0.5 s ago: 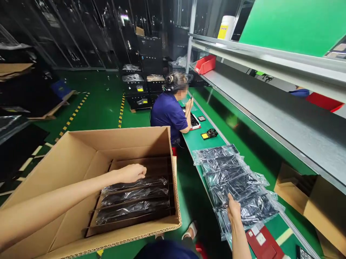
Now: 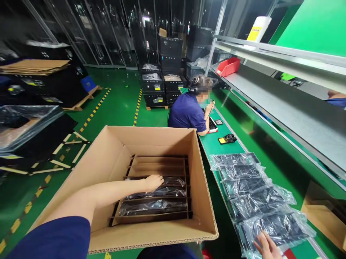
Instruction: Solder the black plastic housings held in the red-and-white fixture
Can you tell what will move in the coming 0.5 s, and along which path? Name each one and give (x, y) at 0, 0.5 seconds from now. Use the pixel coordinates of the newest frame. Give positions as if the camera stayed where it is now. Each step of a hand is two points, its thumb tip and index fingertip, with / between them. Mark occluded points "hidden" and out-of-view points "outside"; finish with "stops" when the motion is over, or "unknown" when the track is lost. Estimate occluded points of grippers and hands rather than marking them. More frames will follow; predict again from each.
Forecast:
right hand: (260, 231)/(260, 228) (253, 228)/(249, 225)

